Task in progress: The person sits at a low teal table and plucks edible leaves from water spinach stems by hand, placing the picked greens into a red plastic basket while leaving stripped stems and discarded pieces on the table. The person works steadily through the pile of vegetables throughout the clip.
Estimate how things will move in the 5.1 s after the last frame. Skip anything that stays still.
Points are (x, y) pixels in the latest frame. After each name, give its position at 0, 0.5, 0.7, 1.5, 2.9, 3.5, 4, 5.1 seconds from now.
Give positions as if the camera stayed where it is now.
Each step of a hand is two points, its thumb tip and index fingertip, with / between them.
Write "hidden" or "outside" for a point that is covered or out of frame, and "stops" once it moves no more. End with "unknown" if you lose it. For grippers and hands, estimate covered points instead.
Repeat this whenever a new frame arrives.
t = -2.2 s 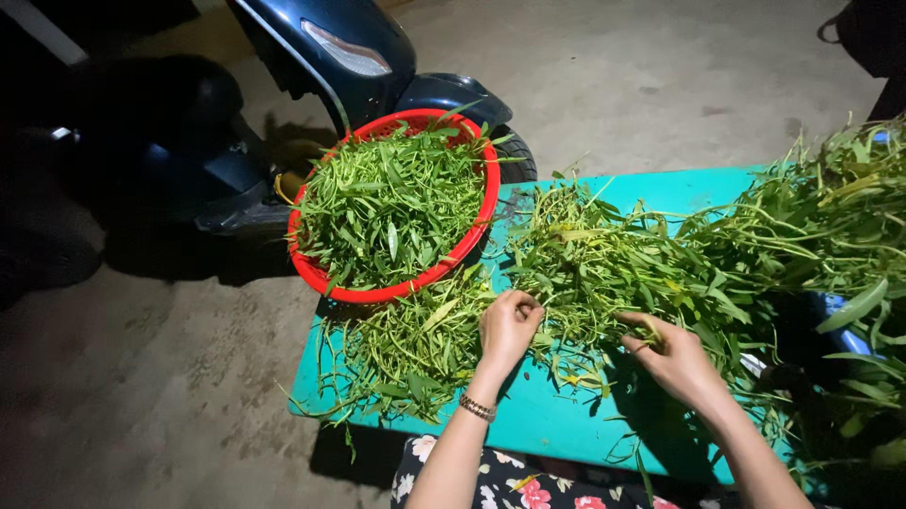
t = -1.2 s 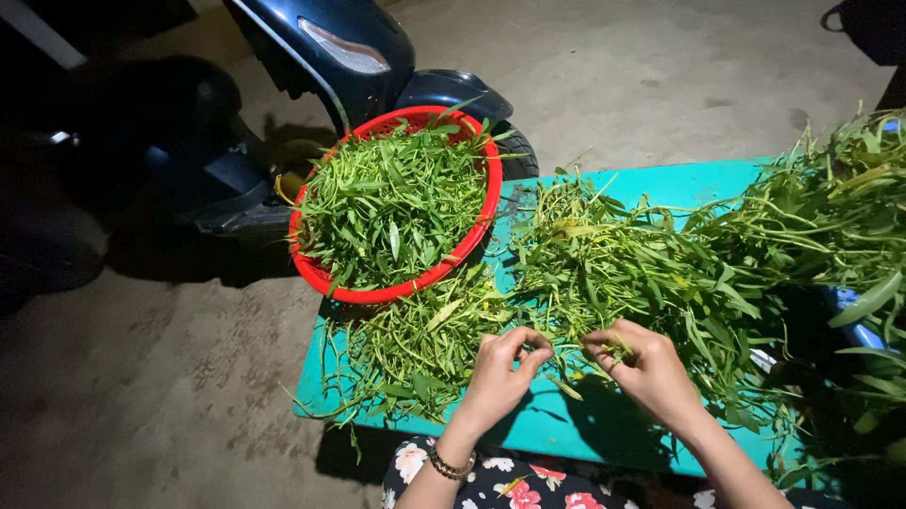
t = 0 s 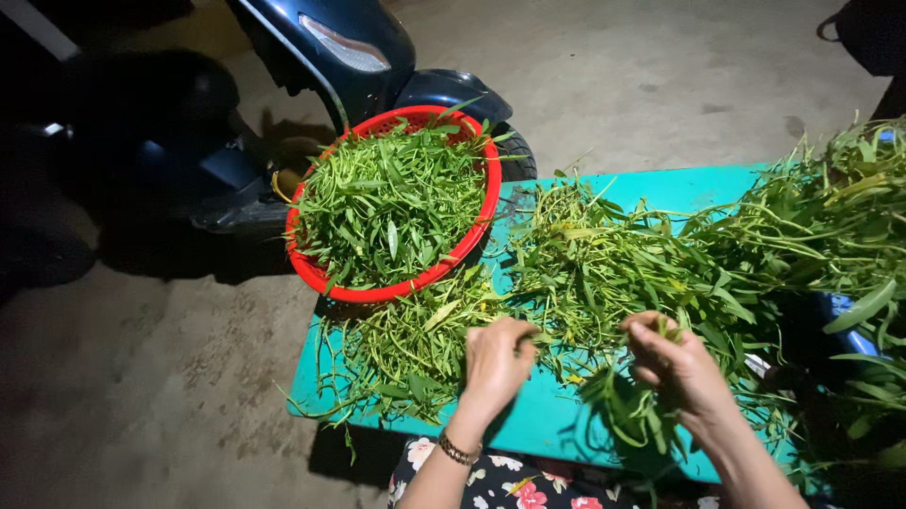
bunch of water spinach sprigs: (637, 396) (655, 378) (654, 382) (593, 374) (644, 418) (660, 414) (673, 385) (616, 353)
water spinach stem: hidden (534, 285) (521, 286) (563, 343) hidden hidden hidden hidden
water spinach stem: hidden hidden hidden hidden hidden hidden (526, 252) (471, 306)
left hand: (527, 340)/(531, 326) (529, 282)/(525, 278) (490, 288)/(490, 280) (557, 348)/(551, 345) (569, 358)/(581, 344) (542, 351)/(540, 351) (524, 253)/(519, 246) (421, 302)/(424, 298)
right hand: (638, 329)/(628, 327) (651, 313)/(640, 322) (640, 308)/(632, 312) (583, 383)/(569, 345) (641, 328)/(632, 339) (659, 340)/(651, 354) (682, 312)/(672, 323) (591, 348)/(590, 339)

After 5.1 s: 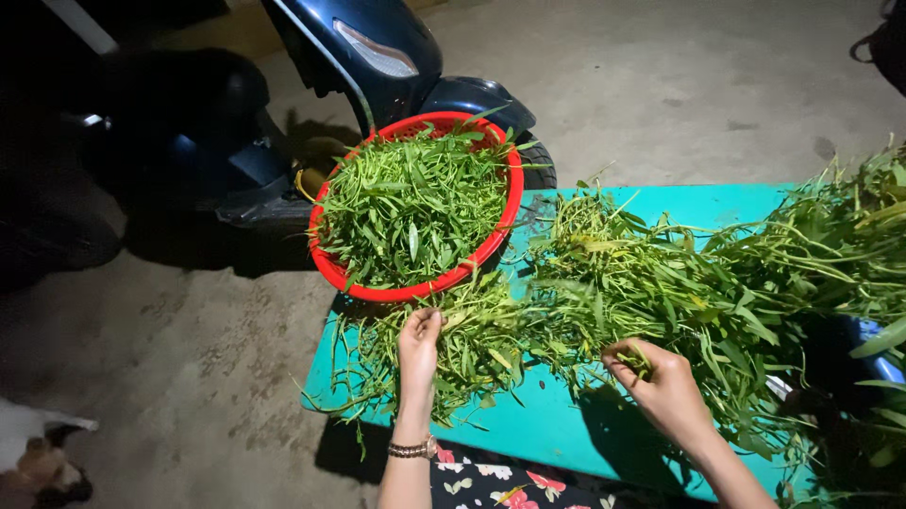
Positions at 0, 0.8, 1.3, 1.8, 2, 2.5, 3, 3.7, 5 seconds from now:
bunch of water spinach sprigs: (634, 370) (598, 386) (665, 411) (629, 429) (631, 431) (624, 431) (655, 403) (663, 397) (654, 392)
water spinach stem: (488, 314) (547, 356) hidden hidden hidden hidden hidden hidden hidden
water spinach stem: hidden hidden hidden hidden hidden hidden hidden (521, 339) (587, 355)
left hand: (439, 307)/(443, 303) (518, 358)/(526, 353) (461, 327)/(451, 300) (585, 376)/(586, 376) (585, 385)/(589, 381) (572, 368)/(571, 369) (482, 331)/(473, 321) (503, 347)/(501, 343) (554, 363)/(548, 367)
right hand: (609, 364)/(608, 354) (592, 388)/(569, 349) (667, 330)/(651, 330) (614, 363)/(604, 366) (613, 363)/(605, 364) (614, 356)/(605, 361) (675, 334)/(661, 339) (642, 342)/(640, 346) (646, 338)/(646, 331)

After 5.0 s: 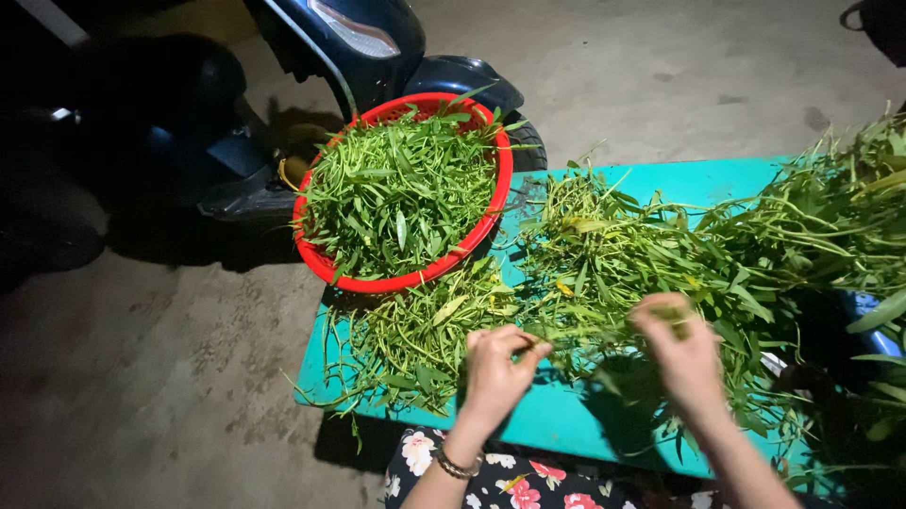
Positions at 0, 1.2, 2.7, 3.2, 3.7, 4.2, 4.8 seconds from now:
bunch of water spinach sprigs: (648, 370) (596, 372) (635, 398) (685, 358) (522, 239) (421, 203) (421, 203)
water spinach stem: (580, 336) (561, 356) hidden hidden hidden hidden hidden
left hand: (547, 346)/(542, 349) (553, 357)/(541, 358) (566, 332)/(566, 331) (556, 328)/(551, 299) (571, 313)/(568, 298) (536, 298)/(541, 282) (553, 290)/(557, 279)
right hand: (640, 317)/(639, 310) (591, 372)/(572, 340) (657, 319)/(651, 319) (733, 291)/(717, 292) (518, 144)/(503, 155) (452, 110)/(458, 112) (431, 417)/(414, 384)

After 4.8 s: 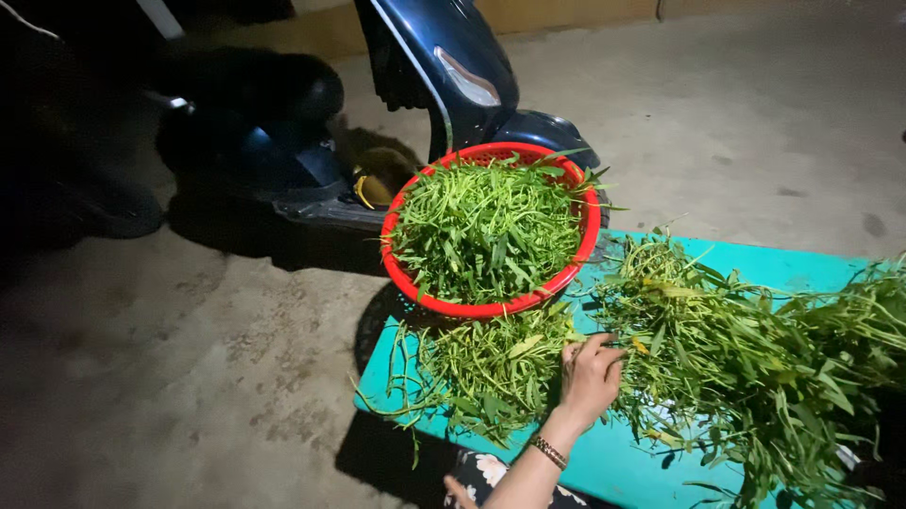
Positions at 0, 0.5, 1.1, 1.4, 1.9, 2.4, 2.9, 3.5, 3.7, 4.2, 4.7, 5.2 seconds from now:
small bunch of water spinach sprigs: hidden hidden hidden hidden hidden (652, 372) (654, 407) (677, 428) (687, 422) (724, 422) (684, 433) (714, 476)
water spinach stem: hidden hidden hidden hidden hidden hidden hidden hidden (614, 368) (608, 366) (642, 409) hidden
left hand: (628, 355)/(633, 346) (609, 364)/(612, 353) (604, 347)/(603, 335) (614, 348)/(615, 335) (564, 331)/(558, 329) (592, 375)/(589, 369) (636, 405)/(633, 405) (599, 373)/(595, 361) (621, 376)/(612, 365) (586, 371)/(582, 362) (625, 414)/(621, 408) (600, 387)/(602, 379)
right hand: (492, 457)/(479, 421) (553, 412)/(532, 376) (694, 415)/(698, 383) (684, 405)/(683, 376) (669, 385)/(674, 352) (675, 432)/(670, 401) (644, 428)/(644, 412) (658, 429)/(668, 421) (672, 424)/(679, 408) (717, 402)/(703, 392) (672, 433)/(667, 404) (721, 400)/(710, 399)

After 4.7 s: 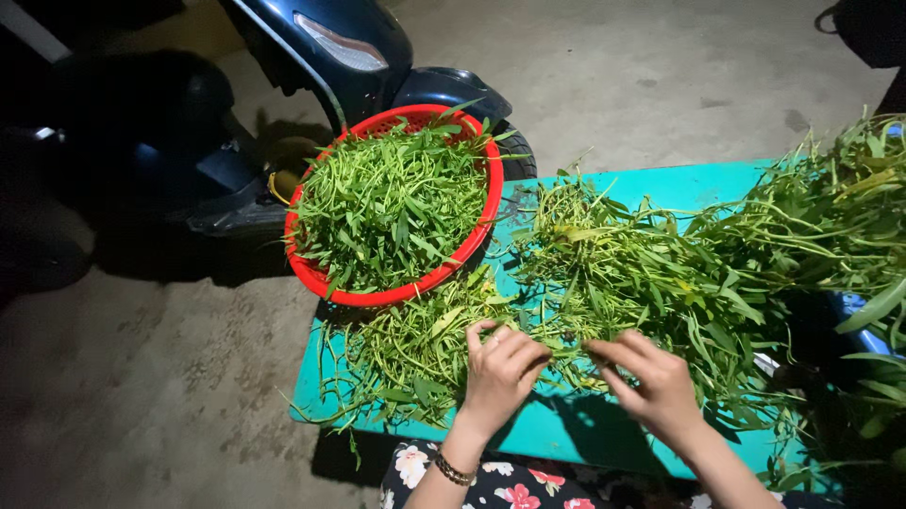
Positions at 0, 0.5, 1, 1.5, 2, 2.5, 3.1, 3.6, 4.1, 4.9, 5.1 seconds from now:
small bunch of water spinach sprigs: (609, 365) (648, 398) (627, 409) (641, 397) (603, 394) (598, 406) (629, 390) (609, 418) (674, 424) (642, 377) (638, 371)
water spinach stem: hidden hidden hidden hidden hidden hidden hidden hidden hidden (500, 321) (473, 312)
left hand: (550, 360)/(545, 355) (523, 338)/(523, 330) (589, 376)/(579, 363) (543, 341)/(547, 326) (600, 379)/(590, 370) (616, 395)/(603, 373) (584, 375)/(577, 365) (584, 380)/(580, 375) (543, 326)/(545, 319) (481, 313)/(478, 312) (455, 308)/(452, 302)
right hand: (599, 368)/(589, 340) (645, 323)/(636, 324) (603, 352)/(600, 357) (650, 331)/(635, 330) (632, 336)/(614, 336) (611, 345)/(601, 349) (681, 318)/(673, 325) (600, 361)/(598, 363) (660, 318)/(647, 326) (608, 340)/(610, 313) (608, 339)/(611, 313)

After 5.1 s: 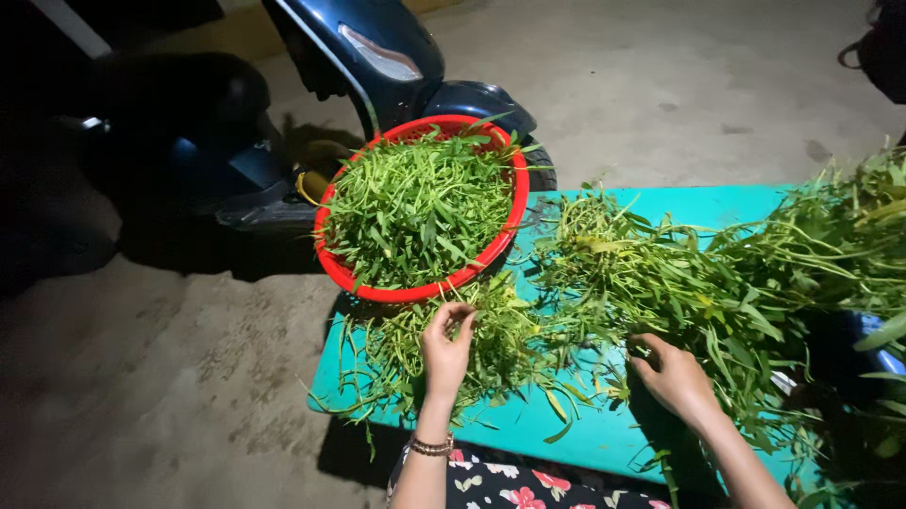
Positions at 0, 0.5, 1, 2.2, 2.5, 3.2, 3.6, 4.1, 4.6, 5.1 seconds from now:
small bunch of water spinach sprigs: (654, 389) (653, 377) (599, 389) (666, 432) (643, 443) (637, 447) (686, 433) (665, 395) (687, 397) (698, 389)
water spinach stem: (493, 318) (505, 345) (546, 356) hidden hidden hidden hidden hidden hidden hidden
thin water spinach stem with leaf: hidden hidden hidden hidden hidden hidden (554, 326) (554, 313) (507, 321) (443, 301)
left hand: (476, 313)/(473, 307) (488, 326)/(484, 318) (525, 352)/(522, 344) (519, 330)/(523, 317) (601, 379)/(597, 368) (563, 362)/(561, 360) (546, 335)/(548, 321) (517, 318)/(515, 315) (500, 322)/(496, 316) (468, 311)/(469, 305)
right hand: (625, 355)/(629, 329) (622, 349)/(619, 340) (567, 357)/(561, 348) (660, 345)/(646, 342) (620, 368)/(611, 371) (626, 367)/(617, 368) (679, 348)/(670, 360) (613, 336)/(631, 305) (650, 346)/(649, 331) (668, 347)/(661, 341)

